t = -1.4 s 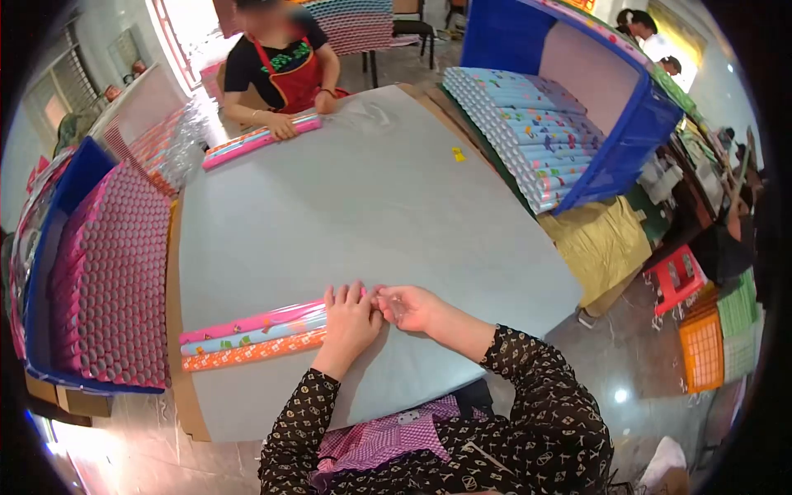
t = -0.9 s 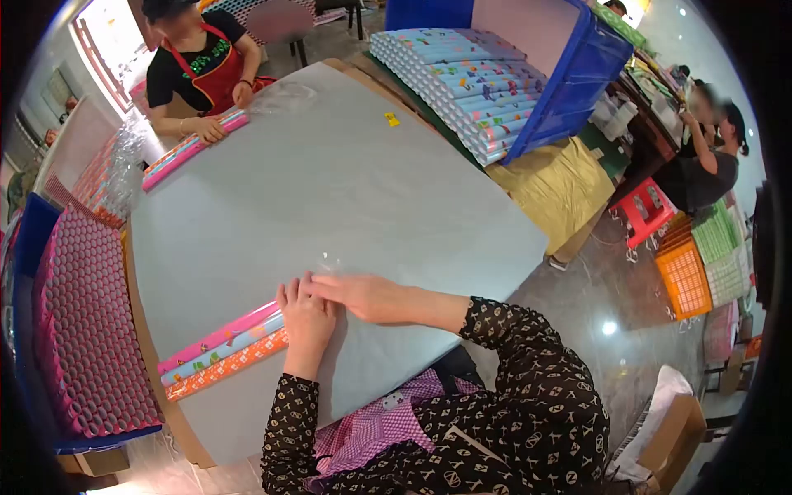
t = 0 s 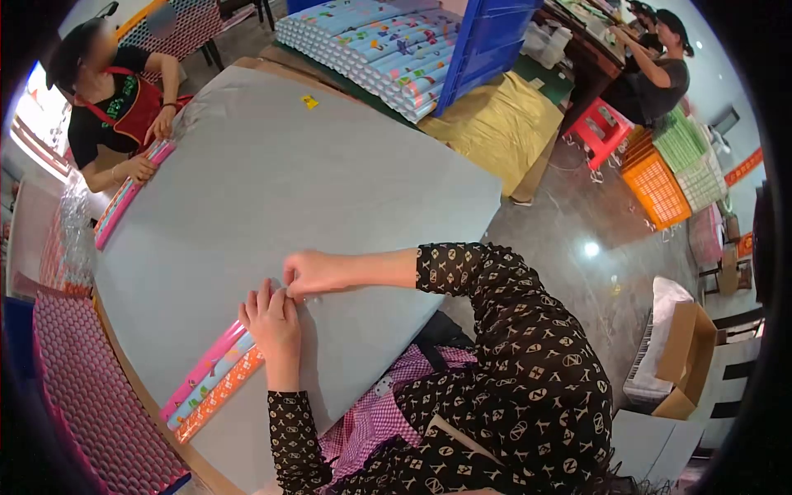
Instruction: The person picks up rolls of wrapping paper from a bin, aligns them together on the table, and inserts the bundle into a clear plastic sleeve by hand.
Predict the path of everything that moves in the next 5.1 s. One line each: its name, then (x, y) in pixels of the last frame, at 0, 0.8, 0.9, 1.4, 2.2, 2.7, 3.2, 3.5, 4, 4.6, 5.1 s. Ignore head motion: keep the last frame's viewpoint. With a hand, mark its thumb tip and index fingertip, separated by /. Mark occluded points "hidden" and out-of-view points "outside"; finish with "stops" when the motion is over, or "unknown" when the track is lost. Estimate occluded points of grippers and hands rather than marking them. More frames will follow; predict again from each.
bundle of three wrapping paper rolls in a clear sleeve: (225, 359) (223, 366) (220, 367) (218, 373) (224, 356) (230, 342) (230, 344) (229, 347) (228, 347) (220, 349) (215, 344)
left hand: (286, 299)/(282, 290) (286, 297)/(282, 288) (287, 298)/(281, 291) (286, 297)/(278, 288) (166, 408)/(157, 407) (170, 407)/(173, 402) (184, 414)/(188, 419) (191, 425)/(194, 429) (196, 434)/(188, 434) (218, 433)/(191, 429) (229, 404)/(191, 382)
right hand: (295, 296)/(293, 291) (295, 285)/(293, 283) (296, 291)/(289, 277) (299, 292)/(293, 287) (290, 263)/(296, 261) (285, 254)/(285, 255) (277, 243)/(274, 244) (265, 242)/(262, 243) (253, 245)/(253, 245) (243, 238)/(245, 239) (242, 244)/(245, 242)

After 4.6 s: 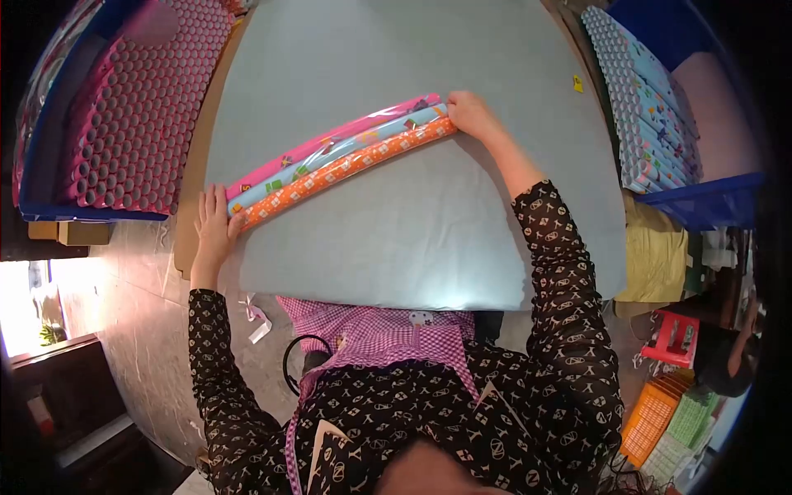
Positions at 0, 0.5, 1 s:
bundle of three wrapping paper rolls in a clear sleeve: (334, 155) (336, 147) (310, 113)
left hand: (242, 212)/(220, 186) (287, 201)/(278, 152) (266, 173)/(257, 132)
right hand: (452, 106)/(448, 107) (441, 108)/(443, 109) (400, 66)/(398, 66)

